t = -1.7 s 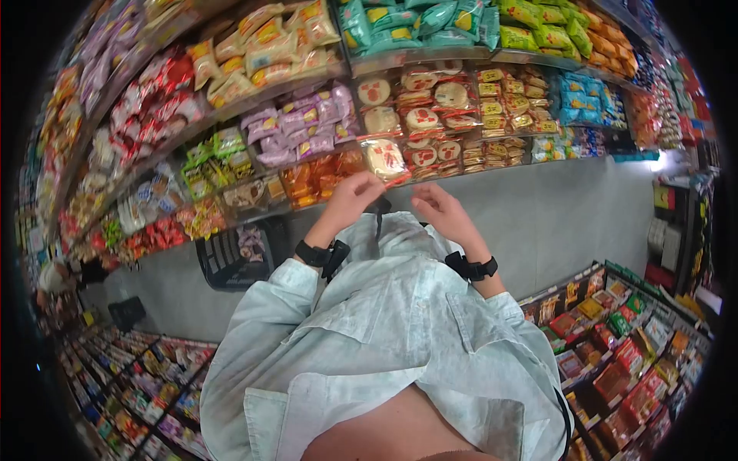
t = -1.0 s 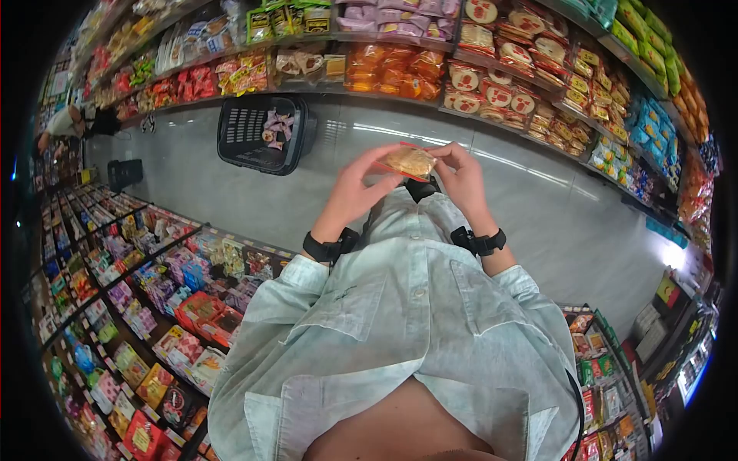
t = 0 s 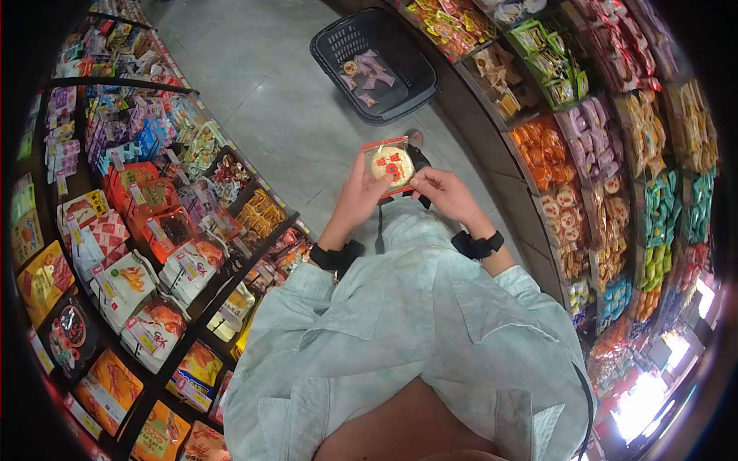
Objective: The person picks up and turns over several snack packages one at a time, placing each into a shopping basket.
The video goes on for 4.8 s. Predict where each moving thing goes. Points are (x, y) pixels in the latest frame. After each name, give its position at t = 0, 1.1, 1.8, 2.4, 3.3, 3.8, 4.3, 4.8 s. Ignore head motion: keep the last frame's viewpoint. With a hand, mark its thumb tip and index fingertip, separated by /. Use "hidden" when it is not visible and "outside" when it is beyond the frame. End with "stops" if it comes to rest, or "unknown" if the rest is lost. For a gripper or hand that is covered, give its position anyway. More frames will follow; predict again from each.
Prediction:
round rice cracker pack with red trim: (391, 166) (351, 71) stops
round rice cracker pack with red trim: (601, 216) (601, 216) (601, 216) (601, 216) (601, 216) (601, 216) (599, 222) (582, 223)
left hand: (389, 174)/(368, 150) (372, 60)/(375, 54) (395, 111)/(399, 104) (497, 238)/(499, 232) (576, 224)/(574, 222) (601, 223)/(602, 216) (600, 219)/(595, 202) (591, 214)/(587, 213)
right hand: (413, 183)/(414, 189) (408, 57)/(408, 56) (416, 151)/(419, 146) (491, 243)/(491, 236) (570, 246)/(567, 246) (604, 239)/(607, 234) (610, 242)/(608, 237) (589, 247)/(587, 244)

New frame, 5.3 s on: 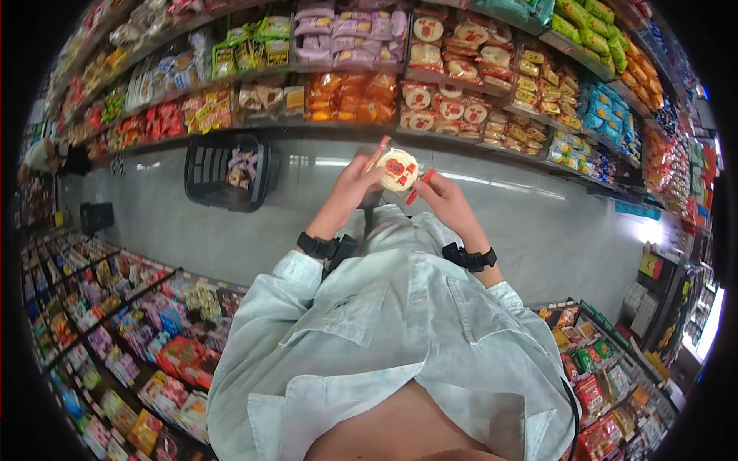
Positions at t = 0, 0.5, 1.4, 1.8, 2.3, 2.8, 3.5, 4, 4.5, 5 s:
round rice cracker pack with red trim: (398, 171) (362, 242) (221, 275) (171, 235) (266, 163) stops
left hand: (382, 167)/(385, 161) (351, 264)/(355, 255) (208, 284)/(213, 274) (162, 246)/(161, 236) (147, 212)/(150, 202) (175, 222)/(181, 217) (211, 221)/(216, 213) (288, 225)/(295, 214) (307, 146)/(315, 138) (316, 69)/(322, 61)
right hand: (416, 183)/(413, 185) (379, 236)/(382, 245) (210, 301)/(212, 293) (165, 247)/(164, 238) (154, 188)/(158, 180) (187, 224)/(191, 219) (241, 245)/(246, 237) (300, 270)/(308, 262) (331, 204)/(340, 200) (344, 108)/(347, 102)

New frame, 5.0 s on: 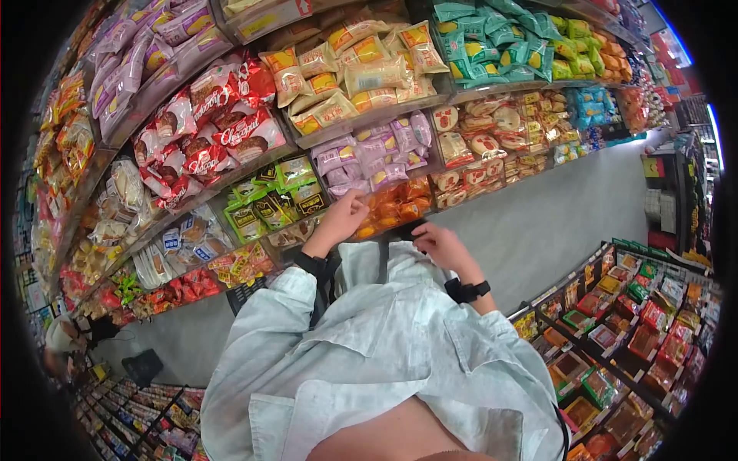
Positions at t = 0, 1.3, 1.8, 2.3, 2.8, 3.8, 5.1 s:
small purple snack packet: (353, 188) (390, 197) (386, 261) (402, 317) (387, 371) (243, 365) hidden
left hand: (367, 210)/(364, 195) (388, 218)/(379, 198) (381, 270)/(382, 250) (399, 334)/(390, 321) (380, 384)/(374, 386) (273, 395)/(271, 387) (380, 328)/(376, 317)
right hand: (420, 244)/(417, 236) (406, 198)/(414, 191) (408, 265)/(405, 259) (422, 328)/(418, 319) (402, 364)/(397, 375) (288, 399)/(286, 395) (419, 335)/(415, 330)

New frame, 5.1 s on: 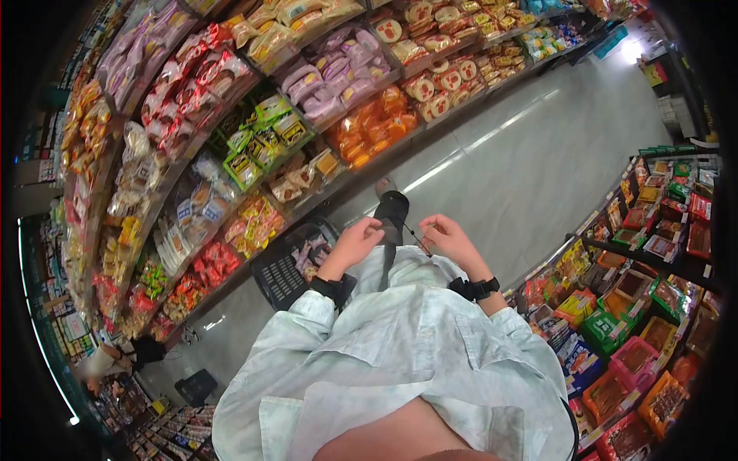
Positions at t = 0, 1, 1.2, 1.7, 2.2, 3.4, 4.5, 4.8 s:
small purple snack packet: hidden (356, 64) (357, 64) (377, 89) (406, 122) (408, 248) (282, 301) (282, 301)
left hand: (381, 233)/(377, 225) (362, 74)/(356, 77) (364, 63)/(354, 69) (369, 95)/(367, 100) (395, 115)/(392, 117) (385, 256)/(393, 256) (293, 331)/(294, 327) (316, 332)/(316, 326)
right hand: (424, 229)/(421, 227) (386, 62)/(387, 62) (380, 69)/(379, 69) (388, 84)/(393, 89) (416, 127)/(417, 119) (419, 235)/(411, 237) (326, 324)/(326, 316) (332, 322)/(331, 315)

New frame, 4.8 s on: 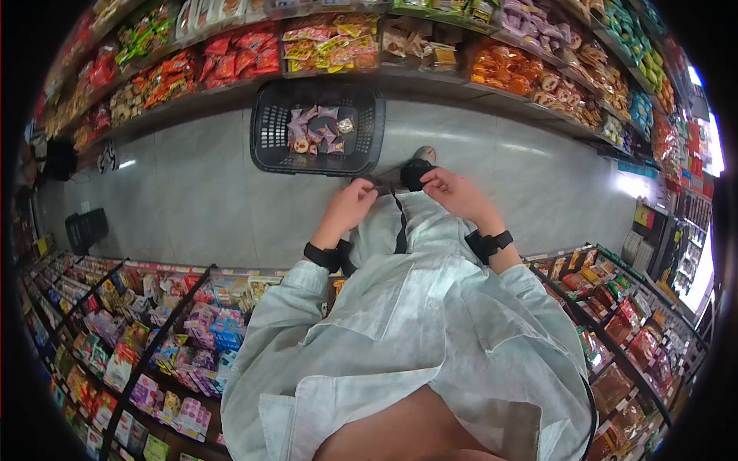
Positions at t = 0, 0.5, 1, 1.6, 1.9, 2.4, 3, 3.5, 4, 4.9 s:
small purple snack packet: hidden hidden hidden (548, 30) (560, 38) (571, 95) (539, 170) (508, 161) (372, 204) (330, 154)
left hand: (375, 194)/(368, 187) (435, 151)/(426, 143) (530, 148)/(523, 138) (549, 37)/(540, 21) (562, 44)/(552, 31) (567, 101)/(563, 90) (547, 179)/(534, 165) (499, 175)/(513, 144) (367, 218)/(360, 203) (430, 209)/(431, 200)
right hand: (427, 189)/(425, 181) (491, 168)/(486, 159) (543, 157)/(539, 150) (573, 136)/(570, 134) (573, 123)/(569, 120) (578, 103)/(577, 94) (549, 168)/(541, 163) (516, 165)/(522, 146) (391, 206)/(394, 199) (441, 212)/(439, 203)

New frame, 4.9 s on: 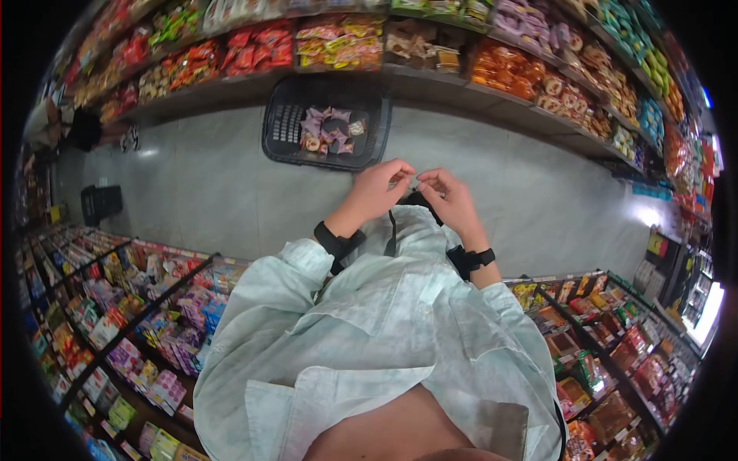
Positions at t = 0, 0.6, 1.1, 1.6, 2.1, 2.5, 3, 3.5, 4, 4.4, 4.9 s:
small purple snack packet: hidden hidden hidden hidden hidden hidden (556, 21) (570, 67) (558, 157) (535, 178) (405, 218)
left hand: (408, 180)/(410, 173) (541, 217)/(541, 215) (564, 178)/(565, 178) (566, 92)/(565, 93) (561, 49)/(555, 46) (563, 51)/(559, 48) (560, 32)/(567, 26) (569, 72)/(571, 58) (561, 176)/(558, 148) (541, 175)/(527, 174) (391, 210)/(380, 235)
right hand: (421, 187)/(420, 179) (532, 216)/(534, 213) (555, 178)/(560, 175) (561, 96)/(562, 94) (567, 47)/(568, 40) (560, 48)/(557, 41) (569, 101)/(565, 97) (580, 131)/(579, 126) (567, 162)/(564, 155) (546, 179)/(535, 190) (419, 202)/(428, 224)

